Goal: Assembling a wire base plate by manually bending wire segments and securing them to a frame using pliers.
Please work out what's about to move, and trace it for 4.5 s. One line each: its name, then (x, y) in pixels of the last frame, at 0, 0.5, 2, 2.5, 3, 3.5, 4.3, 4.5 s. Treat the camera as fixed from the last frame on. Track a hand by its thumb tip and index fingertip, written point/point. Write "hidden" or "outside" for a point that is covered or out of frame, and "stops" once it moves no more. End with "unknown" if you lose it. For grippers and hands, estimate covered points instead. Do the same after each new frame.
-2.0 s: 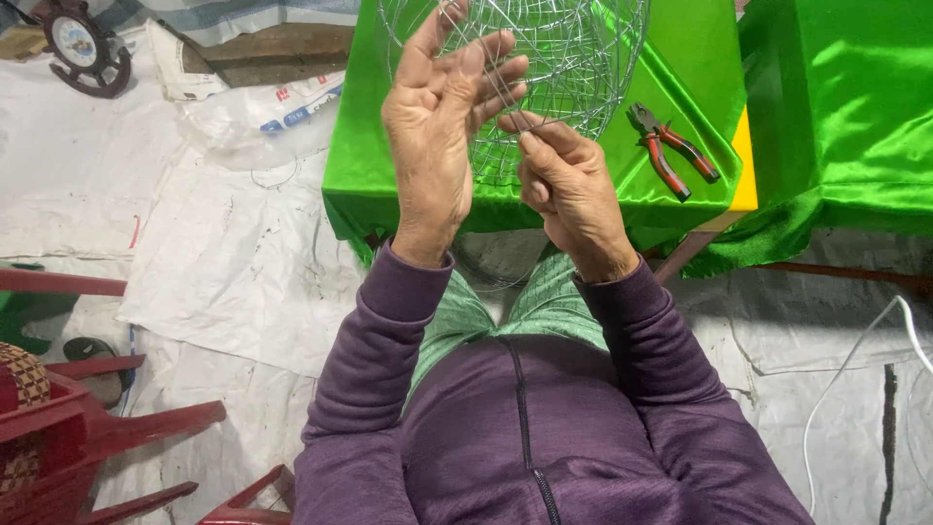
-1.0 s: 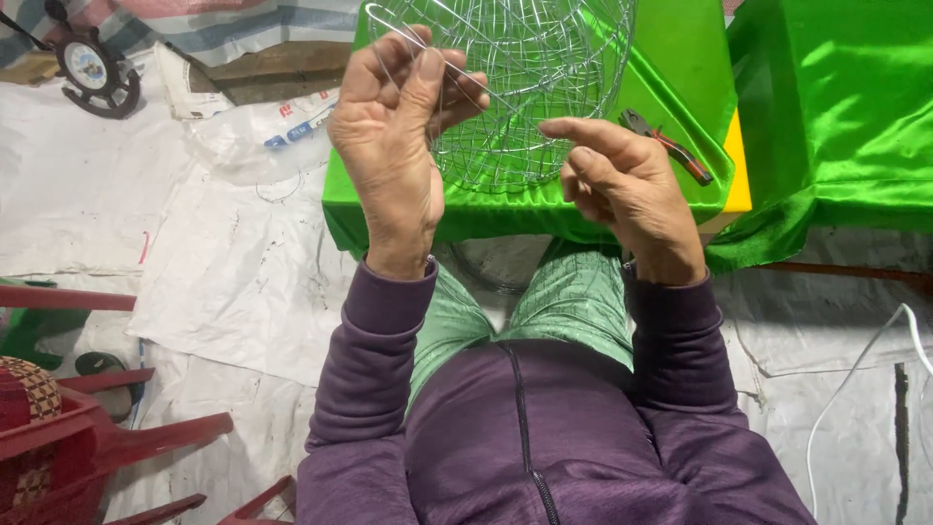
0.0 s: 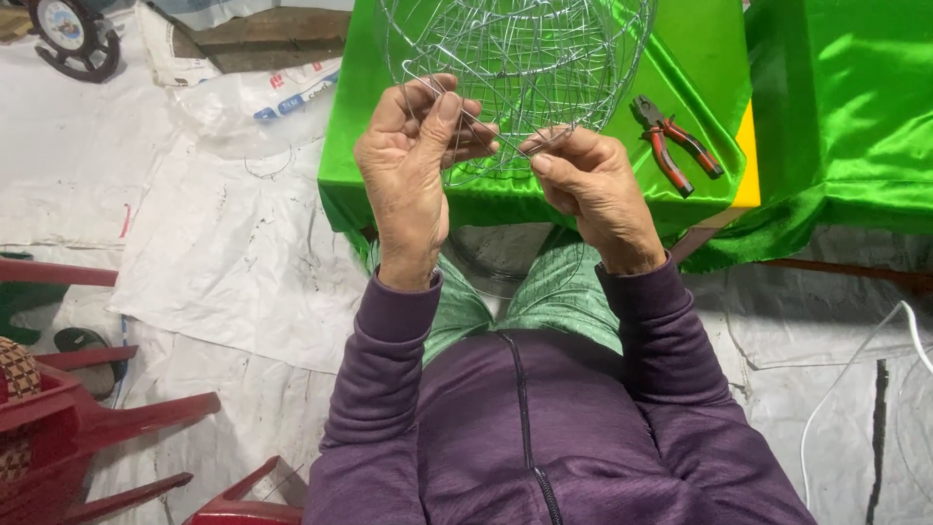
small bent wire base frame: (484, 109) (478, 111) (479, 118) (477, 117) (452, 143) (451, 146) stops
left hand: (452, 104)/(449, 83) (410, 99)/(444, 69) (507, 156)/(494, 151) (458, 149)/(448, 107) (423, 129)/(412, 101) (422, 133)/(412, 106) (419, 140)/(411, 119) (413, 136)/(395, 100)
right hand: (540, 162)/(533, 146) (537, 161)/(527, 153) (523, 157)/(520, 147) (526, 161)/(518, 151) (505, 175)/(498, 167) stops

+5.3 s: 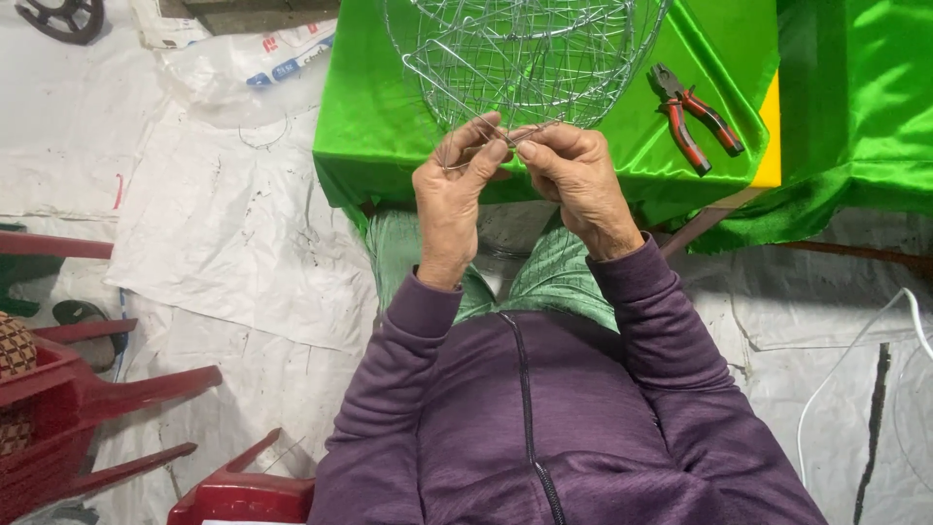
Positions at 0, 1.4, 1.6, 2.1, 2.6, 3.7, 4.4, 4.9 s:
small bent wire base frame: (478, 105) (559, 128) (554, 126) (507, 112) (507, 109) (534, 106) (539, 102) (542, 101)
left hand: (505, 144)/(493, 119) (555, 183)/(557, 173) (549, 182)/(549, 170) (517, 165)/(515, 150) (520, 166)/(516, 146) (528, 174)/(519, 152) (519, 175)/(517, 166) (516, 171)/(514, 165)
right hand: (525, 145)/(521, 136) (583, 85)/(554, 41) (582, 77)/(546, 32) (575, 111)/(536, 92) (540, 141)/(524, 115) (564, 126)/(560, 125) (574, 120)/(569, 127) (575, 125)/(569, 130)

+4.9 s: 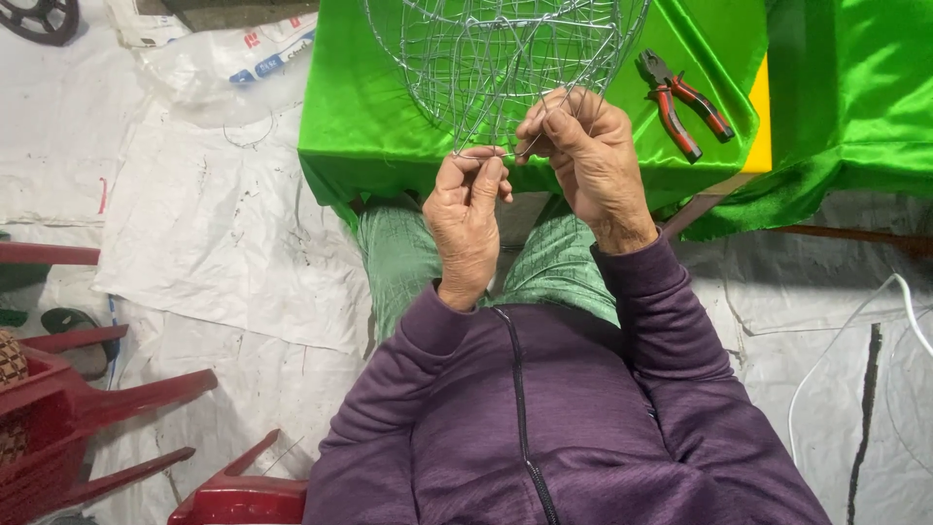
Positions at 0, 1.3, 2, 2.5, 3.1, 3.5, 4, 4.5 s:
small bent wire base frame: (520, 93) (563, 95) (589, 139) (599, 211) (567, 244) (546, 183) (561, 223) (565, 219)
left hand: (499, 166)/(496, 159) (512, 164)/(510, 172) (513, 195)/(517, 193) (521, 229)/(525, 222) (495, 246)/(500, 238) (481, 234)/(486, 229) (499, 240)/(502, 234) (507, 255)/(504, 215)
right hand: (555, 116)/(550, 122) (514, 177)/(495, 189) (499, 244)/(498, 252) (503, 237)/(500, 243) (486, 246)/(476, 256) (730, 108)/(604, 96) (536, 200)/(521, 202) (543, 182)/(528, 193)

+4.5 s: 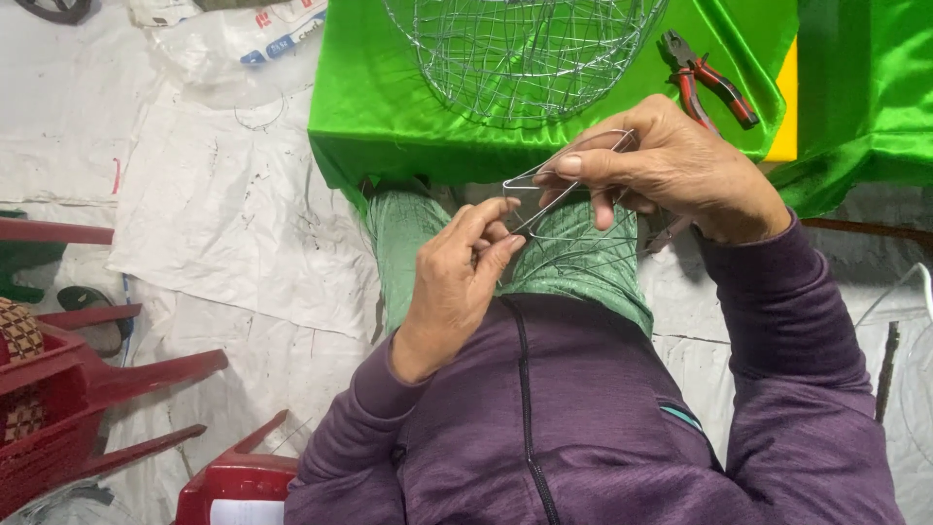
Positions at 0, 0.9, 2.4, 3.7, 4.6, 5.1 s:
small bent wire base frame: (583, 207) (595, 225) (587, 274) (287, 367) outside outside
left hand: (520, 242)/(518, 200) (517, 246)/(521, 234) (504, 254)/(503, 253) (225, 381)/(247, 365) outside outside
right hand: (562, 167)/(546, 178) (578, 217)/(544, 198) (598, 250)/(548, 222) (276, 374)/(230, 341) outside outside

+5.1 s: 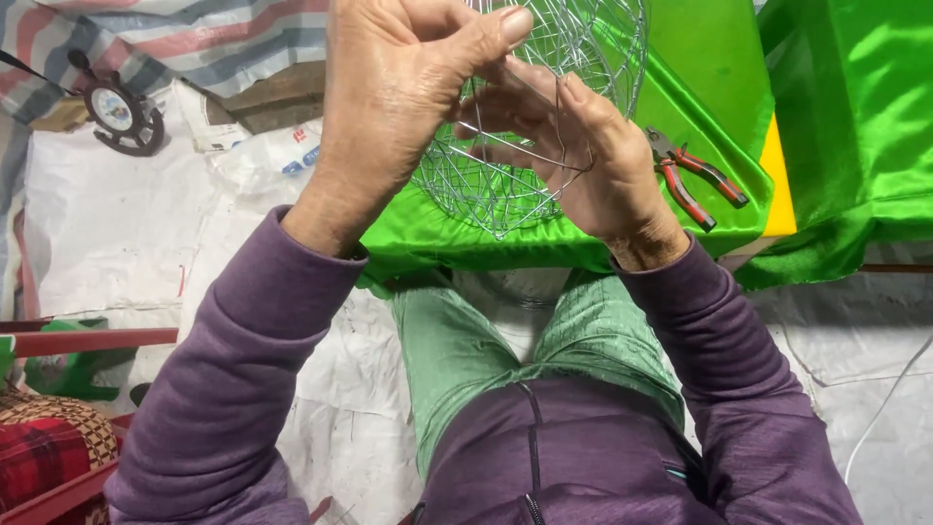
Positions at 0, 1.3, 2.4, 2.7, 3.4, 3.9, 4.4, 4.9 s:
small bent wire base frame: (510, 124) (451, 116) (441, 145) (450, 156) (436, 156) (423, 170) (418, 169) (437, 177)
left hand: (518, 25)/(507, 69) outside/(395, 25) (377, 117)/(389, 136) (394, 148)/(398, 164) (416, 185)/(403, 159) (393, 149)/(387, 174) (387, 154)/(390, 172) (403, 154)/(417, 178)
right hand: (572, 82)/(487, 58) (499, 163)/(482, 141) (482, 178)/(468, 192) (493, 180)/(489, 206) (489, 185)/(493, 209) (480, 201)/(475, 223) (539, 201)/(526, 213) (515, 200)/(512, 209)

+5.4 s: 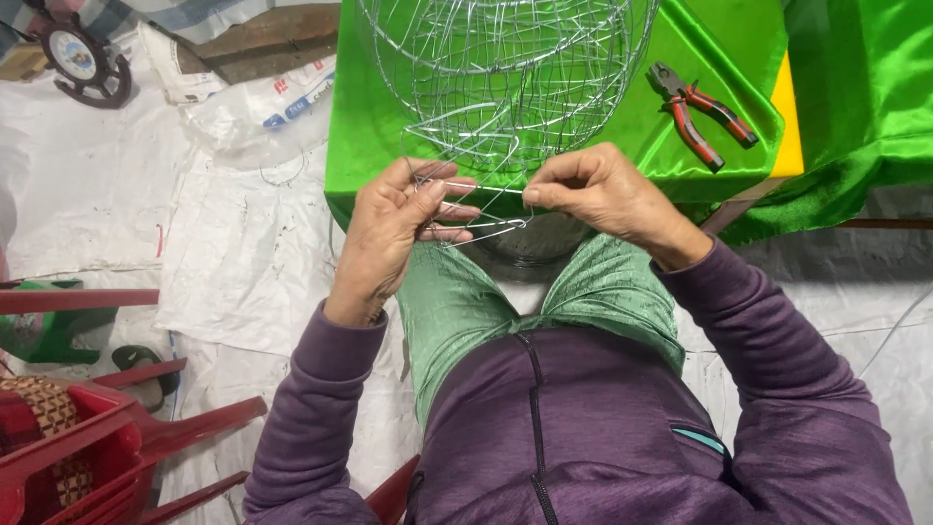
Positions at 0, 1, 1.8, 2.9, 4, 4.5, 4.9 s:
small bent wire base frame: (466, 178) (475, 195) (441, 126) (433, 135) (460, 146) (525, 129) (613, 104)
red and black pliers: (691, 106) (691, 106) (682, 95) (540, 242) (552, 216) (596, 199) (651, 183)
left hand: (440, 180)/(448, 165) (485, 198)/(484, 187) (459, 142)/(460, 133) (456, 153)/(450, 138) (476, 160)/(475, 153) (539, 153)/(538, 142) (619, 141)/(621, 131)
right hand: (528, 196)/(524, 199) (521, 226)/(513, 230) (679, 118)/(699, 93) (554, 281)/(529, 268) (544, 247)/(536, 240) (581, 228)/(567, 219) (626, 207)/(614, 196)

